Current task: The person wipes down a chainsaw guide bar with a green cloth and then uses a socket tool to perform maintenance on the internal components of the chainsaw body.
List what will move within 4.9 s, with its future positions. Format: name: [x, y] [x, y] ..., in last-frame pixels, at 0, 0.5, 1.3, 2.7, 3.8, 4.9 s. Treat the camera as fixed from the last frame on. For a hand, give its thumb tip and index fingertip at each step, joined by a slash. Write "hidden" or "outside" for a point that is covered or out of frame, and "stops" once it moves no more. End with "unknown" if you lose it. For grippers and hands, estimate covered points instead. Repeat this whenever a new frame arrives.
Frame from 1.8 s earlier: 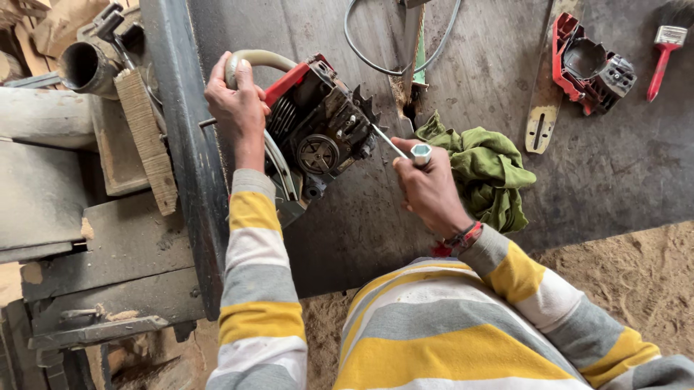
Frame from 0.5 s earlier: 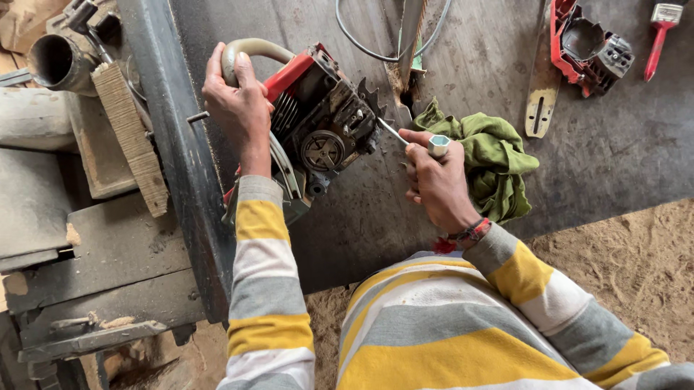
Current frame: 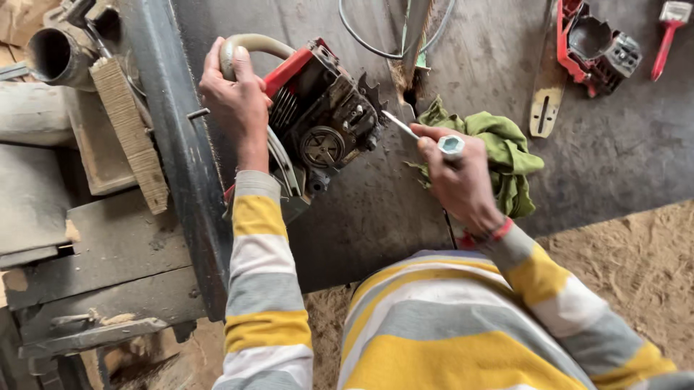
red and black chainsaw body: [309, 118] [308, 116] [309, 120] [304, 126] [296, 128] [308, 105]
metal socket wrench with screwdriver tip: [425, 140] [419, 137] [423, 133] [376, 112] [382, 109] [386, 163]
left hand: [235, 47]/[219, 34] [239, 46]/[224, 32] [239, 48]/[223, 34] [236, 51]/[233, 47] [231, 47]/[237, 57] [231, 29]/[242, 46]
right hand: [424, 144]/[416, 138] [419, 138]/[412, 131] [422, 135]/[411, 136] [372, 123]/[384, 120] [364, 129]/[377, 115] [385, 162]/[380, 163]

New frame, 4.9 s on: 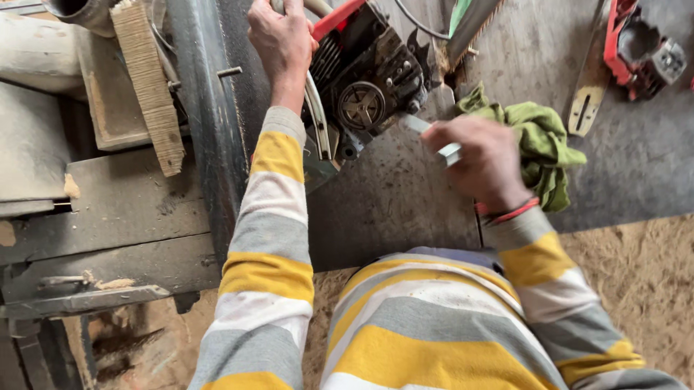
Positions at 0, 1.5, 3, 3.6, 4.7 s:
metal socket wrench with screwdriver tip: [434, 139] [418, 148] [417, 150] [413, 165] [414, 165]
left hand: outside/[294, 9] outside stops
right hand: [432, 137]/[428, 137] [413, 166]/[417, 173] [410, 164]/[420, 174] [413, 172]/[426, 183] [416, 171]/[433, 188]

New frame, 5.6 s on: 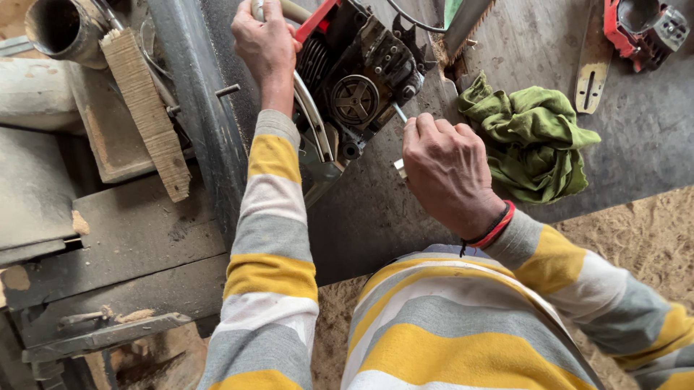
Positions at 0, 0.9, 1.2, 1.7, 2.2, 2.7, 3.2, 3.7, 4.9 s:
metal socket wrench with screwdriver tip: [404, 121] [394, 129] [405, 126] [391, 146] [397, 141] [395, 136] [391, 141] [356, 136] [385, 141]
left hand: outside/[274, 3] [281, 4]/[280, 13] [289, 10]/[293, 22] [285, 13]/[292, 24] [279, 5]/[287, 14] outside/[284, 21] [274, 1]/[294, 30] outside/[286, 21] outside/[274, 17]
right hand: [420, 153]/[419, 137] [408, 164]/[407, 147] [417, 154]/[415, 128] [412, 179]/[402, 145] [427, 177]/[404, 134] [425, 177]/[403, 129] [422, 175]/[405, 143] [380, 166]/[358, 129] [395, 155]/[382, 138]

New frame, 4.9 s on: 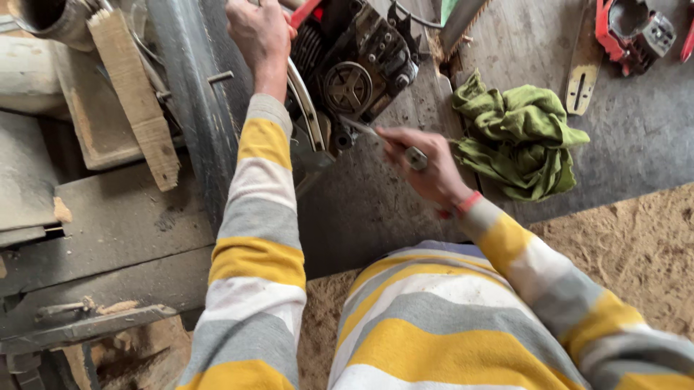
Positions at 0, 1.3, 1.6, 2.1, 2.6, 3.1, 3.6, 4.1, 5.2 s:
metal socket wrench with screwdriver tip: [382, 136] [370, 126] [373, 119] [395, 128] [389, 111] [394, 118] [375, 120] [381, 108] [376, 116]
left hand: outside/[273, 7] outside/[276, 14] outside/[283, 18] outside outside outside outside outside outside
right hand: [391, 150]/[378, 133] [389, 137]/[375, 126] [386, 128]/[378, 120] [396, 128]/[396, 125] [386, 116]/[392, 115] [392, 118]/[401, 120] [371, 122]/[382, 121] [377, 116]/[391, 113] [375, 120]/[396, 120]

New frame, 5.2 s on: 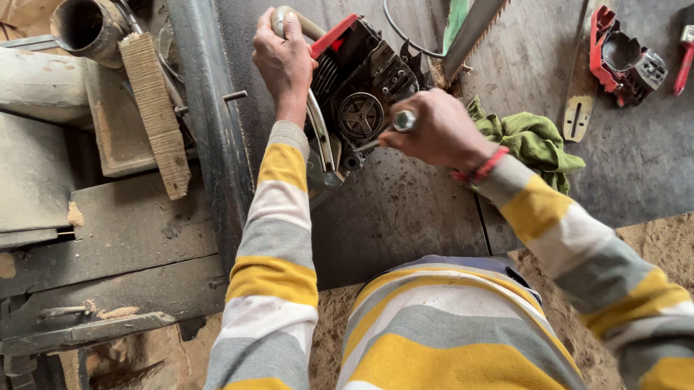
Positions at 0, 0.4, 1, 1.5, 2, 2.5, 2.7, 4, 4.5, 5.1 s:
metal socket wrench with screwdriver tip: [386, 134] [389, 152] [390, 152] [391, 152] [404, 157] [396, 145] [410, 161] [379, 147] [396, 63] [359, 60]
left hand: [286, 16]/[273, 6] [278, 15]/[274, 10] [279, 13]/[278, 11] [279, 13]/[284, 17] [278, 8]/[285, 20] [281, 14]/[291, 29] [280, 8]/[286, 19] [280, 14]/[274, 9] [292, 12]/[274, 4] [291, 14]/[274, 3]
right hand: [385, 139]/[404, 138] [386, 157]/[401, 157] [386, 155]/[398, 154] [387, 155]/[397, 153] [400, 157]/[407, 157] [396, 152]/[405, 153] [402, 161]/[412, 160] [387, 147]/[380, 140] [395, 60]/[397, 56] [361, 54]/[357, 51]

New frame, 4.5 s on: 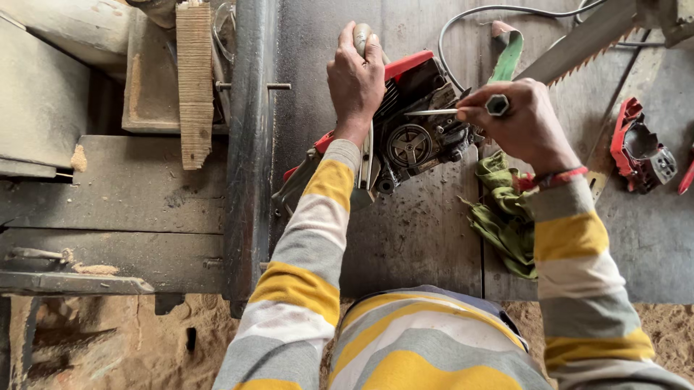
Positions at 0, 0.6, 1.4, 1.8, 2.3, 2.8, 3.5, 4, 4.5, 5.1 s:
metal socket wrench with screwdriver tip: [459, 110] [424, 98] [428, 96] [439, 187] [395, 170] [415, 180] [450, 194] [417, 168] [437, 182] [450, 192]
left hand: [369, 35]/[352, 22] [369, 37]/[353, 21] [361, 33]/[349, 20] [354, 28]/[351, 23] [351, 29]/[347, 24] [352, 29]/[350, 27] [352, 25]/[355, 33] [352, 25]/[355, 31] [359, 26]/[358, 32] [359, 33]/[354, 26]
right hand: [459, 108]/[461, 104] [427, 93]/[424, 89] [430, 95]/[451, 98] [445, 207]/[437, 182] [404, 194]/[399, 165] [419, 204]/[418, 172] [455, 202]/[445, 185] [437, 195]/[418, 167] [457, 208]/[440, 179] [466, 221]/[450, 188]

